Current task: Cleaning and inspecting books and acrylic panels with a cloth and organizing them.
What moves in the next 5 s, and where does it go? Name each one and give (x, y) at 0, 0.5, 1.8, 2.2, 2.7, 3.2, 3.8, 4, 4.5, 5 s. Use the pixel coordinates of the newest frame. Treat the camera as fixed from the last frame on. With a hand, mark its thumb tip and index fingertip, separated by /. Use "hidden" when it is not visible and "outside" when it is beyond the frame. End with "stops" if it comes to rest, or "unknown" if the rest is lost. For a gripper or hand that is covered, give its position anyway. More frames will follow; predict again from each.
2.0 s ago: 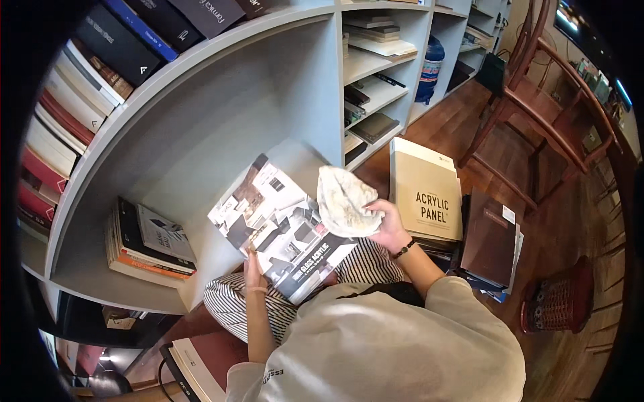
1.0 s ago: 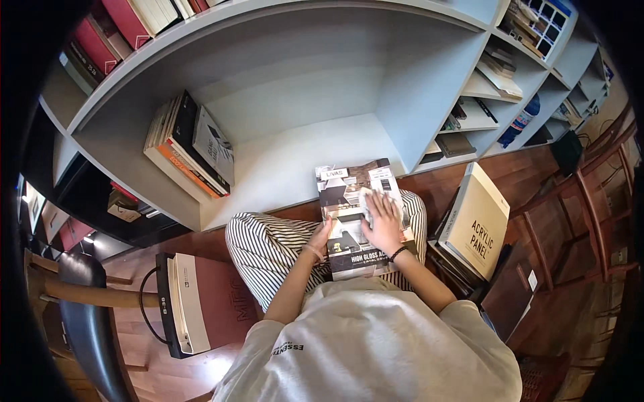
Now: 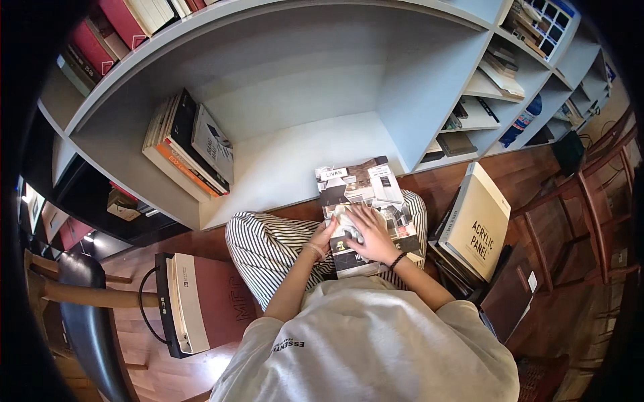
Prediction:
white cleaning cloth: (351, 221) (360, 229) (352, 231) (339, 220) (343, 236) (345, 246) (370, 237) (370, 226) (366, 221) (380, 188)
left hand: (333, 216)/(341, 217) (331, 218)/(339, 221) (326, 215)/(340, 215) (313, 207)/(342, 211) (313, 209)/(345, 214) (314, 209)/(343, 215) (329, 213)/(344, 214) (342, 226)/(344, 219) (342, 228)/(343, 220) unknown
right hand: (352, 236)/(349, 213) (446, 313)/(438, 311) (342, 250)/(336, 228) (345, 230)/(338, 212) (351, 253)/(336, 240) (356, 262)/(338, 248) (376, 252)/(364, 233) (380, 240)/(370, 221) (371, 230)/(365, 210) (382, 203)/(382, 185)

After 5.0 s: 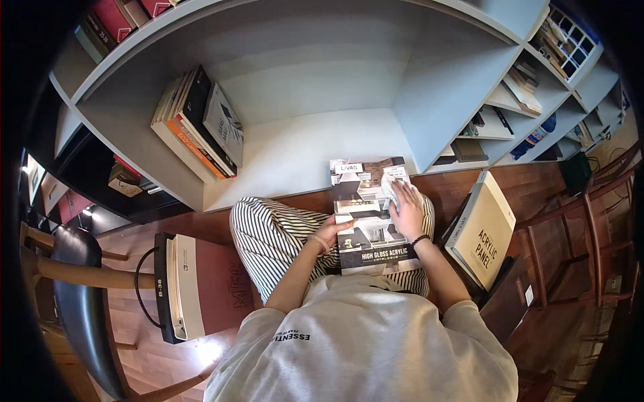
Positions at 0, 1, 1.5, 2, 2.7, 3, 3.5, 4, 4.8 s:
white cleaning cloth: (393, 186) (378, 201) (385, 188) (388, 171) (383, 167) (379, 177) (375, 163) (349, 191) (340, 192)
right hand: (394, 201)/(396, 183) (384, 217)/(382, 199) (385, 200)/(388, 183) (388, 185)/(389, 168) (385, 181)/(384, 165) (378, 188)/(379, 171) (375, 173)/(373, 156) (358, 205)/(351, 186) (351, 202)/(341, 186)

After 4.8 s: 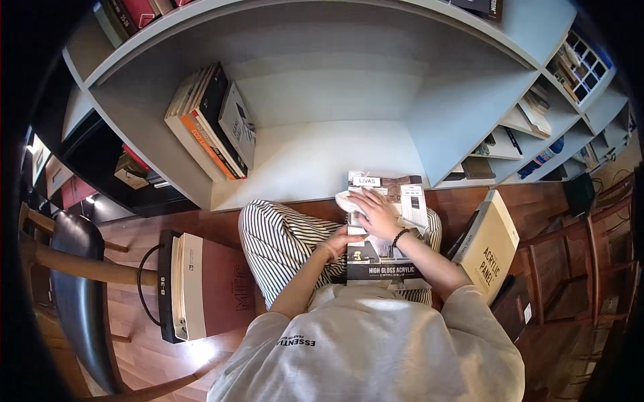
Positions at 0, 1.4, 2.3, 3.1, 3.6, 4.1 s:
white cleaning cloth: (350, 202) (343, 210) (402, 178) (353, 186) (402, 186) (396, 189)
left hand: (362, 237)/(365, 228) (361, 237)/(365, 229) (362, 238)/(365, 229) (358, 236)/(361, 228) (361, 237)/(364, 228) (353, 221)/(363, 223)
right hand: (360, 213)/(352, 196) (354, 221)/(345, 206) (402, 189)/(406, 174) (356, 199)/(356, 181) (402, 200)/(406, 183) (394, 204)/(401, 187)

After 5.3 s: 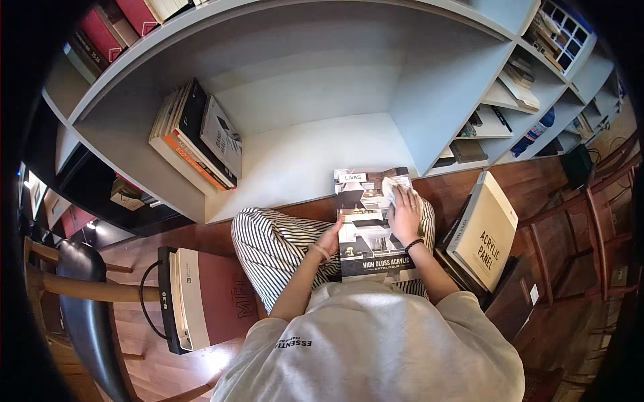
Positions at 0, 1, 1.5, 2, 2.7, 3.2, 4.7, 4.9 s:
high gloss acrylic catalogue: (376, 223) (355, 185) (391, 187) (379, 227) (377, 233) (389, 220) (374, 238) (369, 229)
white cleaning cloth: (394, 189) (413, 165) (435, 125) (401, 175) (410, 168) (407, 172) (414, 170) (412, 165)
left hand: (341, 217)/(354, 219) (339, 195)/(337, 191) (371, 222)/(364, 219) (380, 231)/(383, 204) outside (231, 396)/(176, 382) (328, 327)/(315, 262) (355, 290)/(341, 246)
right hand: (393, 206)/(397, 187) (415, 171)/(422, 151) (435, 151)/(450, 121) (407, 171)/(406, 166) (415, 166)/(415, 163) (416, 171)/(415, 168) (424, 167)/(422, 165) (420, 161)/(420, 160)

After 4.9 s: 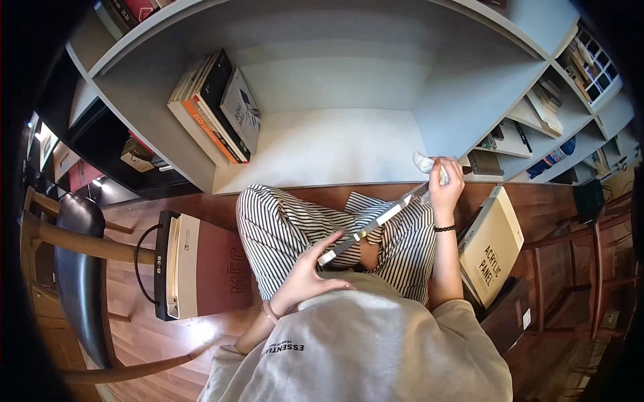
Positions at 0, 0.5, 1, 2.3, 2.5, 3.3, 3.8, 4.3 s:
high gloss acrylic catalogue: (374, 223) (375, 219) (367, 221) (384, 201) (385, 199) (381, 182) (376, 220) (383, 221)
white cleaning cloth: (428, 166) (400, 182) (402, 174) (350, 218) (334, 230) (345, 202) (398, 226) (424, 235)
left hand: (351, 282)/(343, 235) (352, 259)/(358, 239) (340, 257)/(349, 239) (350, 248)/(356, 230) (349, 251)/(351, 236) (345, 203)/(344, 183) (312, 231)/(320, 253) (338, 209)/(364, 225)
right hand: (436, 164)/(436, 162) (413, 180)/(413, 177) (412, 169)/(414, 169) (366, 210)/(365, 211) (349, 225)/(350, 223) (355, 219)/(354, 193) (422, 218)/(411, 216) (452, 225)/(435, 225)

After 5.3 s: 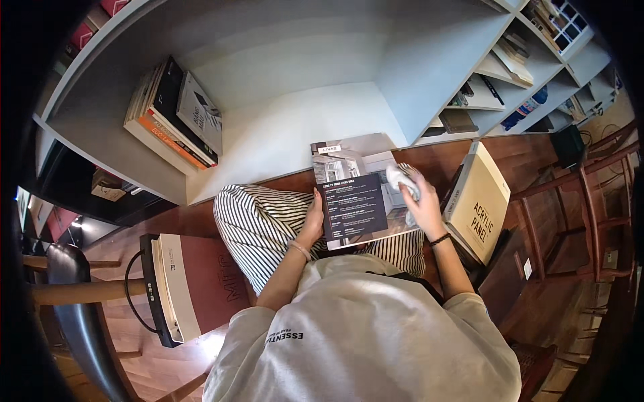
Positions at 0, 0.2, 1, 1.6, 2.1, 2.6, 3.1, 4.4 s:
high gloss acrylic catalogue: (362, 191) (359, 188) (349, 185) (349, 176) (345, 180) (348, 180) (346, 181) (360, 194)
white cleaning cloth: (401, 181) (387, 192) (375, 197) (336, 212) (369, 177) (327, 202) (353, 173) (373, 183)
left hand: (315, 188)/(334, 191) (309, 187)/(333, 190) (314, 191)/(327, 189) (311, 191)/(321, 186) (312, 191)/(324, 187) (306, 188)/(328, 186) (300, 187)/(326, 183) (332, 218)/(335, 203)
right hand: (406, 189)/(410, 179) (389, 201)/(393, 185) (377, 208)/(371, 196) (332, 229)/(325, 214) (372, 186)/(370, 172) (332, 210)/(326, 198) (353, 183)/(350, 171) (377, 196)/(374, 180)

